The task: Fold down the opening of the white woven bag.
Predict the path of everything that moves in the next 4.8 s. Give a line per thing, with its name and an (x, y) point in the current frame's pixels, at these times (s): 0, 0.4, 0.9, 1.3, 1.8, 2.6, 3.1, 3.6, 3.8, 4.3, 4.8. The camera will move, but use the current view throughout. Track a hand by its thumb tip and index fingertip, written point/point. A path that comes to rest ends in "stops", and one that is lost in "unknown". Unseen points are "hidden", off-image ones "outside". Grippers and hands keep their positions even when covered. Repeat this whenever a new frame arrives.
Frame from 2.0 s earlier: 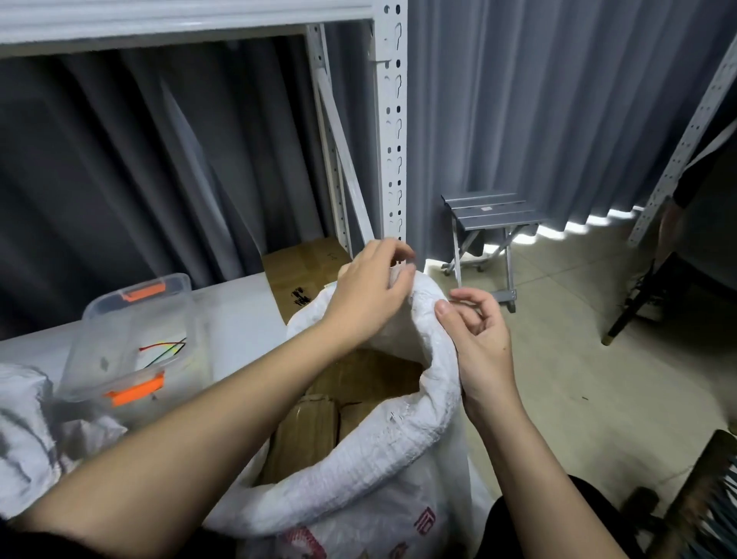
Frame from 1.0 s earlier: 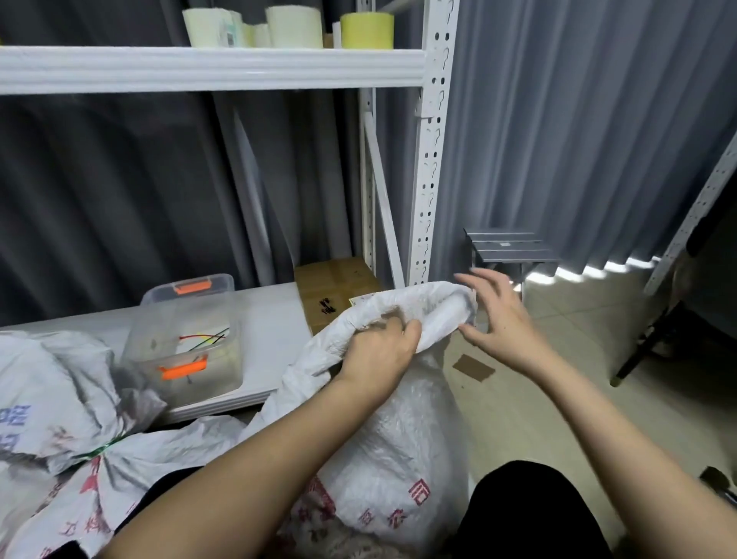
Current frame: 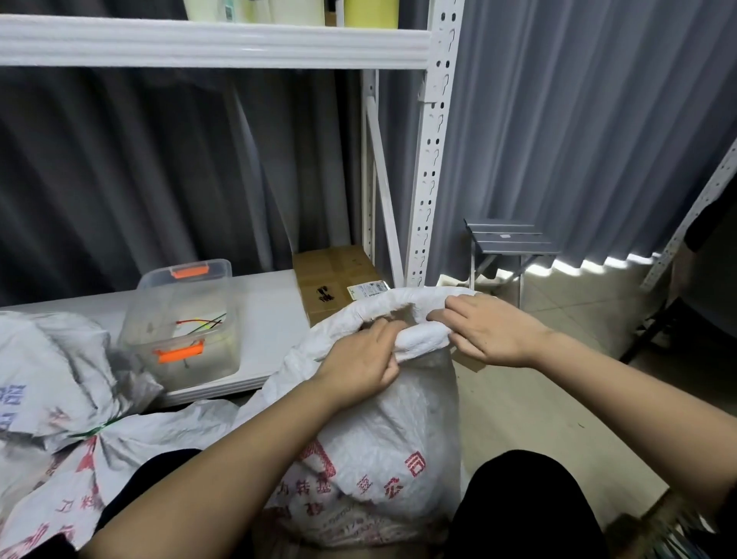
white woven bag holding cardboard boxes: (374, 421) (372, 424) (377, 426) (373, 426) (381, 434) (376, 432) (377, 434) (367, 433) (370, 428) (370, 432) (363, 424)
left hand: (396, 352)/(404, 324) (395, 355)/(399, 352) (345, 388)/(354, 359) (370, 387)/(366, 371) (368, 390)/(375, 383) (314, 404)/(342, 372) (332, 405)/(332, 403) (304, 407)/(285, 374) (290, 412)/(276, 371) (280, 392)/(280, 363) (269, 399)/(281, 379)
right hand: (447, 333)/(437, 321) (445, 361)/(443, 333) (445, 362)/(444, 353) (475, 356)/(450, 338) (398, 390)/(386, 366) (447, 376)/(407, 358) (348, 403)/(344, 388) (356, 429)/(359, 427) (326, 429)/(340, 420) (294, 435)/(296, 392) (293, 380)/(291, 360)

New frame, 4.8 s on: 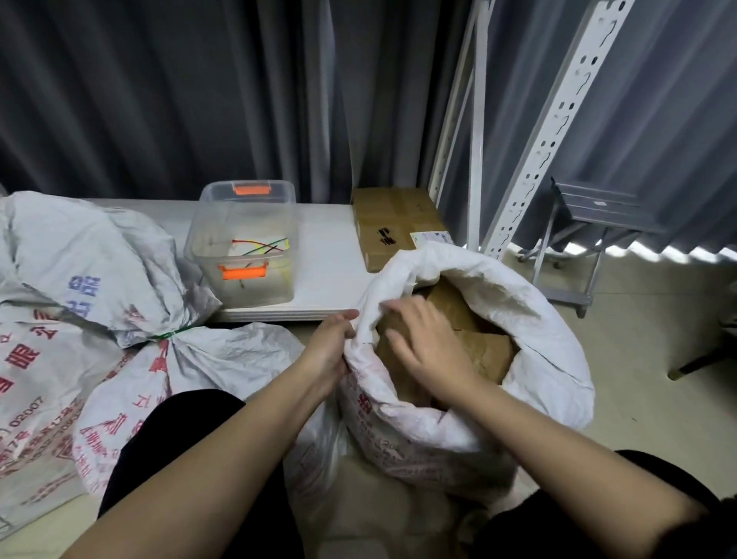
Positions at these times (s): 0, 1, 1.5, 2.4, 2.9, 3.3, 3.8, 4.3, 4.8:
white woven bag holding cardboard boxes: (455, 386) (450, 379) (453, 387) (434, 365) (440, 368) (441, 366) (448, 366) (456, 379) (460, 381)
left hand: (349, 339)/(361, 321) (352, 306)/(340, 298) (348, 296)/(361, 300) (384, 272)/(382, 263) (408, 265)/(406, 278) (443, 274)/(439, 270) (451, 264)/(462, 252) (497, 265)/(492, 276) (530, 285)/(516, 285)
right hand: (389, 327)/(381, 304) (363, 279)/(373, 288) (396, 278)/(394, 276) (414, 266)/(422, 277) (448, 281)/(446, 274) (453, 259)/(452, 257) (499, 279)/(492, 288) (524, 312)/(535, 296) (549, 296)/(547, 290)

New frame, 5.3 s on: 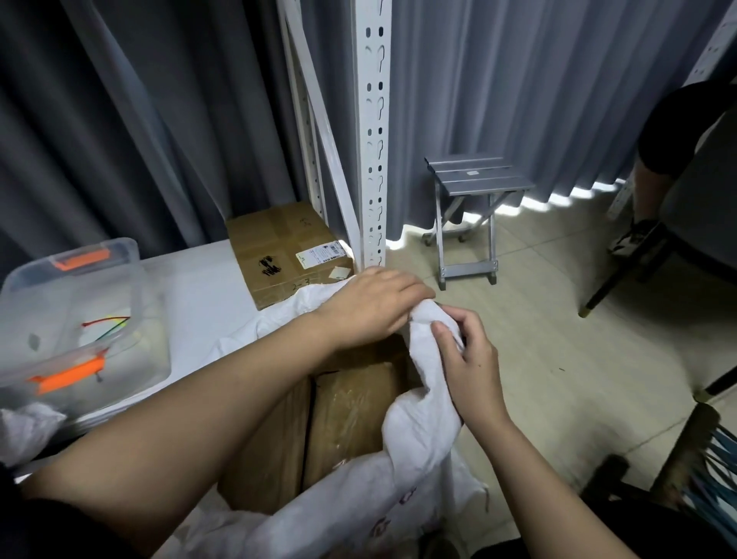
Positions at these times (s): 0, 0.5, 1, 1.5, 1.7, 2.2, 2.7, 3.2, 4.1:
white woven bag holding cardboard boxes: (340, 444) (345, 442) (326, 457) (327, 460) (328, 458) (333, 469) (340, 466) (341, 474) (339, 475)
left hand: (414, 304)/(426, 296) (416, 273)/(423, 266) (461, 430)/(430, 340) (403, 454)/(406, 394) (418, 473)/(407, 399) (375, 462)/(384, 416) (346, 451)/(347, 404) (347, 468)/(345, 456) (306, 489)/(315, 472)
right hand: (438, 324)/(436, 315) (457, 343)/(455, 330) (456, 355)/(453, 335) (431, 343)/(460, 318) (459, 354)/(460, 330) (429, 412)/(394, 351) (435, 397)/(403, 379) (425, 448)/(430, 429) (381, 487)/(390, 456)

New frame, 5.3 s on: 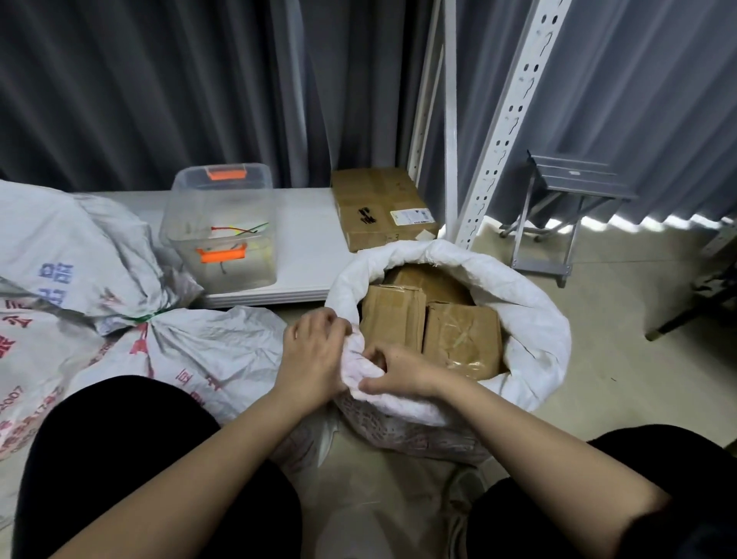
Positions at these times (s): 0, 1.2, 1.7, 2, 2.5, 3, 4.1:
white woven bag holding cardboard boxes: (438, 357) (441, 340) (434, 342) (437, 339) (423, 351) (424, 344) (430, 354)
left hand: (353, 375)/(342, 333) (347, 302)/(327, 296) (328, 306)/(328, 312) (365, 288)/(348, 264) (361, 264)/(359, 268) (411, 245)/(401, 242) (494, 290)/(497, 279)
right hand: (358, 381)/(359, 355) (319, 270)/(333, 285) (357, 262)/(369, 269) (360, 242)/(364, 250) (409, 245)/(407, 248) (435, 258)/(443, 243) (510, 275)/(496, 284)

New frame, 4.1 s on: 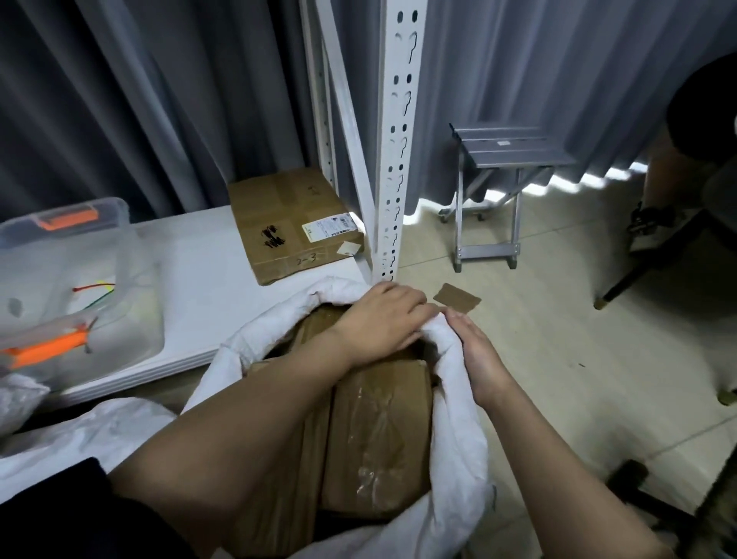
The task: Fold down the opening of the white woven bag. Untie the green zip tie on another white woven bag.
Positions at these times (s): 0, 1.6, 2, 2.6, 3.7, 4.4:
white woven bag holding cardboard boxes: (351, 438) (362, 400) (364, 393) (369, 391) (390, 389) (376, 387)
left hand: (420, 330)/(423, 311) (199, 509)/(198, 465) (210, 521)/(193, 500) outside/(266, 537) (246, 354)/(255, 341) (248, 354)/(229, 337)
right hand: (436, 307)/(426, 313) (484, 459)/(476, 422) (487, 437)/(488, 408) (463, 536)/(483, 474) (462, 311)/(453, 300) (450, 311)/(454, 301)

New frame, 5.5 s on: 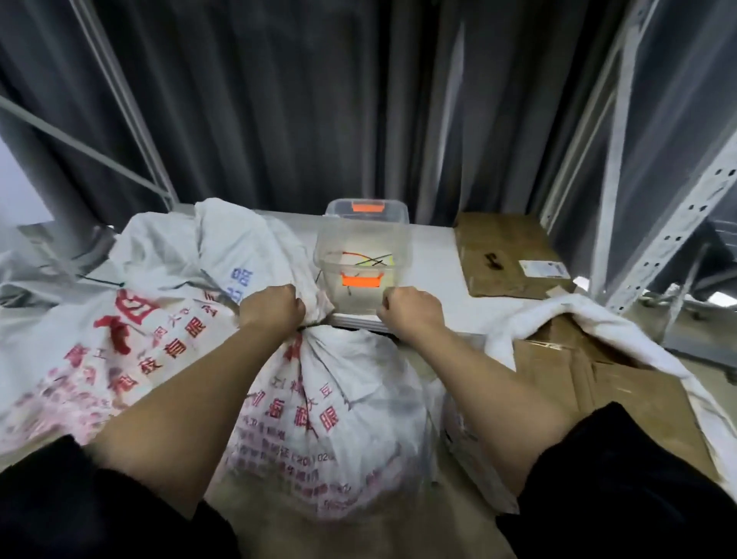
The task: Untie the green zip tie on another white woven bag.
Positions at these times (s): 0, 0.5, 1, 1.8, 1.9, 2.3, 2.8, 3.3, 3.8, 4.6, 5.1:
green zip tie: (301, 328) (301, 328) (307, 319) (314, 318) (314, 320) stops
left hand: (294, 296)/(286, 299) (301, 340)/(304, 316) (305, 326)/(287, 312) (312, 327)/(312, 307) (312, 329)/(312, 306) (308, 329)/(309, 309) (305, 327)/(302, 314) (304, 331)/(300, 317) (297, 321)/(292, 320) (299, 320)/(296, 318) (300, 317)/(300, 315)
right hand: (389, 301)/(390, 300) (310, 328)/(322, 316) (316, 329)/(304, 313) (318, 320)/(312, 314) (317, 319)/(314, 317) (312, 319)/(309, 320) (310, 318)/(310, 318) (311, 323)/(308, 322) (315, 322)/(310, 320) (312, 323)/(305, 322) (311, 322)/(302, 316)

